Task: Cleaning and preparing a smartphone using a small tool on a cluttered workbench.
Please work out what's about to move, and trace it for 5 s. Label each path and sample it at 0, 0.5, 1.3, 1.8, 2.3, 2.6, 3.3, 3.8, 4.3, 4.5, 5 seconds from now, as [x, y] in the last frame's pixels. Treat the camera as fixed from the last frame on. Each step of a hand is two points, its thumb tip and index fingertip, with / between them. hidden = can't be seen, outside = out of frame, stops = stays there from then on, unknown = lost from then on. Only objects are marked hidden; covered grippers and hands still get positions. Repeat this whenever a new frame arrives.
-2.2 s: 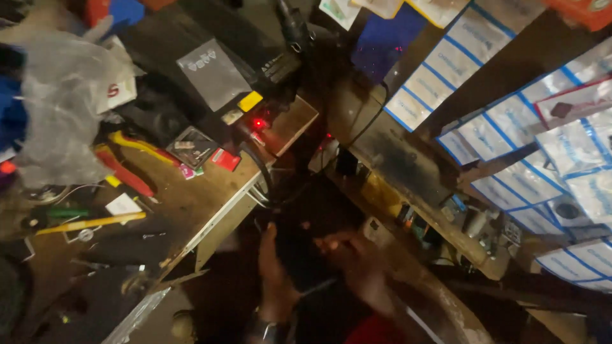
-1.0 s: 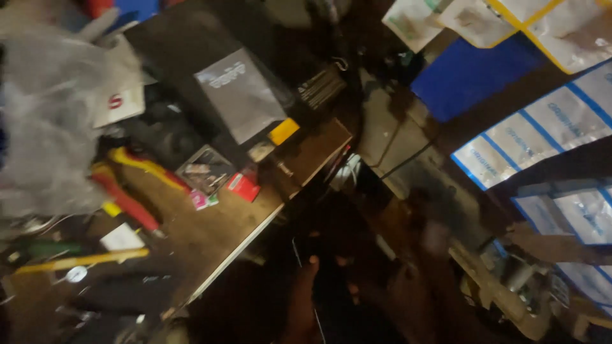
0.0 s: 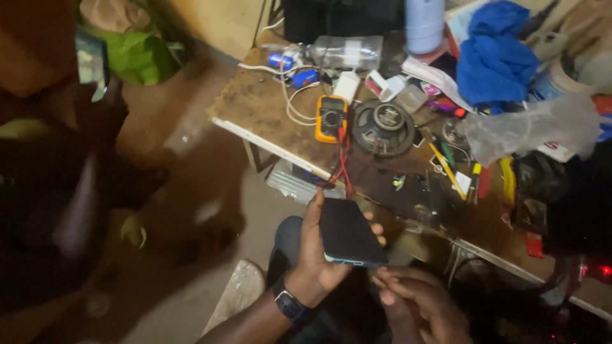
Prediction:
black smartphone with blue edge: [351, 232] [324, 222] [310, 230] [308, 228] [306, 229] [304, 229] [304, 234] [302, 233] [305, 232] [307, 232] [312, 231]
small thin metal pry tool: [379, 269] [350, 254] [345, 250] [342, 248] [339, 249] [338, 249] [338, 262] [333, 266] [339, 259] stops
left hand: [323, 191]/[355, 200] [281, 184]/[318, 201] [258, 199]/[299, 211] [254, 199]/[298, 209] [251, 201]/[293, 210] [249, 202]/[292, 208] [252, 201]/[297, 209] [245, 202]/[294, 209] [258, 199]/[302, 203] [264, 197]/[304, 207] [265, 197]/[319, 214]
right hand: [389, 296]/[391, 286] [363, 279]/[360, 267] [362, 266]/[356, 249] [356, 256]/[352, 245] [349, 263]/[339, 257] [349, 263]/[341, 255] [352, 279]/[341, 279] [348, 279]/[332, 280] [358, 271]/[353, 263] [348, 275]/[344, 265] [352, 277]/[341, 269]

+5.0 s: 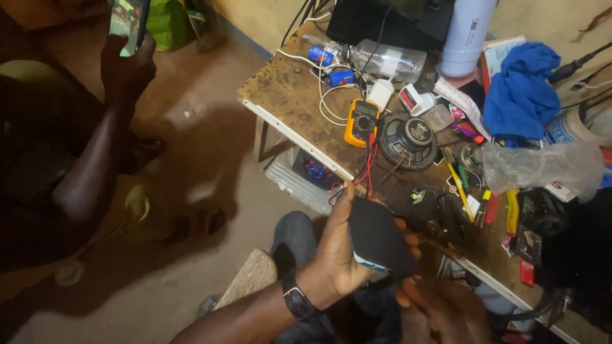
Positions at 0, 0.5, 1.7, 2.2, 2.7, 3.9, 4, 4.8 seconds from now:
black smartphone with blue edge: [381, 237] [377, 233] [371, 226] [374, 233] [372, 236] [372, 238] [372, 239] [350, 226]
small thin metal pry tool: [406, 275] [410, 275] [404, 265] [409, 273] [386, 277] [391, 280] [391, 280] [393, 265]
left hand: [347, 184]/[397, 224] [342, 181]/[388, 217] [334, 177]/[379, 208] [338, 180]/[387, 216] [345, 183]/[391, 218] [340, 189]/[381, 214] [339, 188]/[382, 214] [324, 179]/[366, 190]
right hand: [412, 299]/[402, 286] [424, 297]/[417, 287] [403, 280]/[403, 278] [419, 316]/[421, 276] [401, 273]/[385, 290] [411, 290]/[398, 286] [418, 294]/[401, 288] [405, 279]/[399, 273]

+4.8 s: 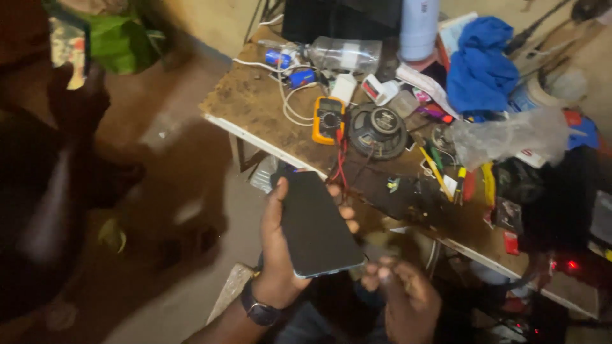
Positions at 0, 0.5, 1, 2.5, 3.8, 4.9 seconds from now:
black smartphone with blue edge: [318, 224] [326, 221] [358, 204] [352, 186] [353, 191] [351, 193]
blue cloth: [481, 67] [481, 67] [481, 67] [528, 61] [525, 63] [500, 62]
translucent plastic bag: [510, 137] [510, 137] [510, 137] [510, 137] [510, 137] [524, 92]
flat light-blue and orange box: [454, 33] [454, 33] [454, 33] [474, 52] [471, 55] [458, 49]
left hand: [285, 181]/[329, 185] [301, 185]/[328, 189] [336, 173]/[372, 183] [340, 168]/[350, 154] [342, 173]/[357, 163] [340, 168]/[355, 156]
right hand: [386, 267]/[381, 261] [411, 199]/[408, 190] [416, 193]/[406, 189] [497, 86]/[508, 67] [467, 106]/[474, 92] [511, 104]/[540, 89]

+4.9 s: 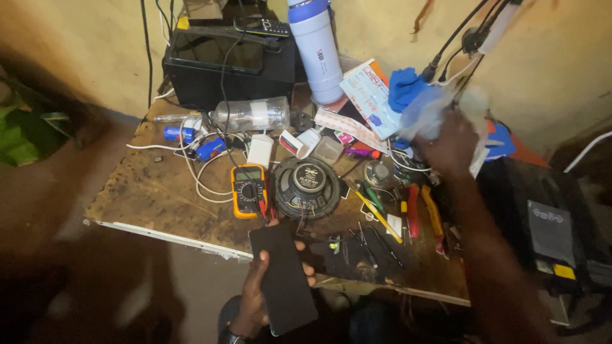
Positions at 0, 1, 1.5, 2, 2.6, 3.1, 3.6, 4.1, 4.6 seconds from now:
black smartphone with blue edge: [283, 277] [278, 273] [273, 270] [275, 270] [275, 273] [239, 293] [222, 316] [222, 315] [265, 310]
clear plastic bottle with dark cap: [255, 115] [253, 116] [271, 109] [355, 138] [396, 171] [366, 256] [336, 294] outside outside
translucent plastic bag: [435, 117] [334, 329] stops
left hand: [263, 254]/[282, 229] [257, 247]/[285, 235] [251, 244]/[289, 239] [254, 247]/[292, 242] [249, 247]/[290, 246] [177, 283]/[239, 264] [153, 297]/[216, 297] [158, 304]/[216, 296] [231, 298]/[228, 289]
right hand: [426, 132]/[448, 114] [277, 134]/[276, 120] [272, 129]/[273, 95] [353, 160]/[362, 121] [379, 218]/[404, 157] [352, 329]/[358, 228] outside/[320, 284] outside outside

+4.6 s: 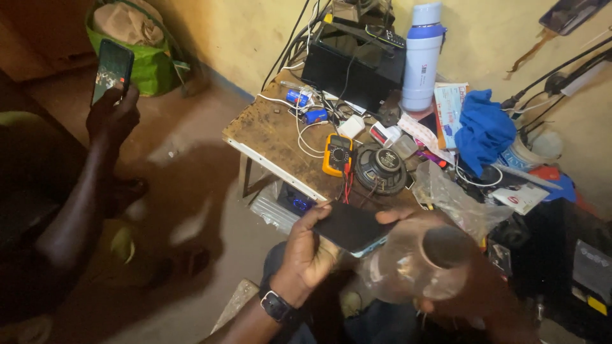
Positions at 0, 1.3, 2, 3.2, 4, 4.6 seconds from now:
black smartphone with blue edge: [352, 227] [366, 258] [367, 254] [371, 257] [372, 258] [374, 261]
clear plastic bottle with dark cap: [416, 260] [514, 211] [528, 203] [555, 192] [560, 185] [566, 183]
left hand: [331, 210]/[327, 205] [344, 262]/[356, 241] [346, 260]/[359, 236] [348, 262]/[364, 239] stops
right hand: [417, 307]/[392, 225] [484, 236]/[486, 207] [505, 222]/[484, 202] [505, 211]/[496, 206] [503, 209]/[502, 211] [501, 215]/[509, 216]

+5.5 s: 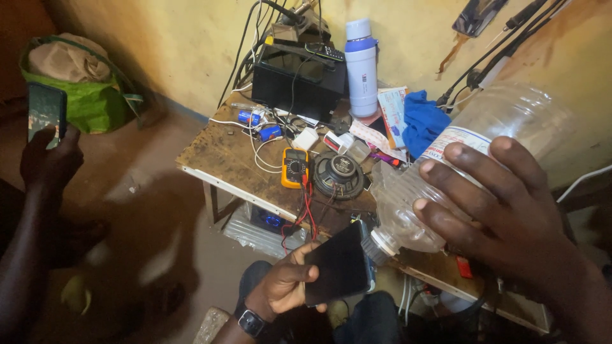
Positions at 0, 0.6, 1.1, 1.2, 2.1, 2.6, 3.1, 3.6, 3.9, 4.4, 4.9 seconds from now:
clear plastic bottle with dark cap: [469, 169] [474, 171] [478, 171] [478, 172] [481, 174] [484, 177] [482, 178] [486, 178] [489, 177] [494, 178] [495, 178]
right hand: [430, 203]/[430, 207] [429, 209]/[433, 212] [428, 211]/[435, 216] [427, 213]/[434, 217] [433, 210]/[431, 215] [436, 209]/[435, 219] [451, 212]/[451, 214] [449, 213]/[449, 213] [449, 214]/[447, 217] [444, 216]/[447, 219] [441, 222]/[445, 222]

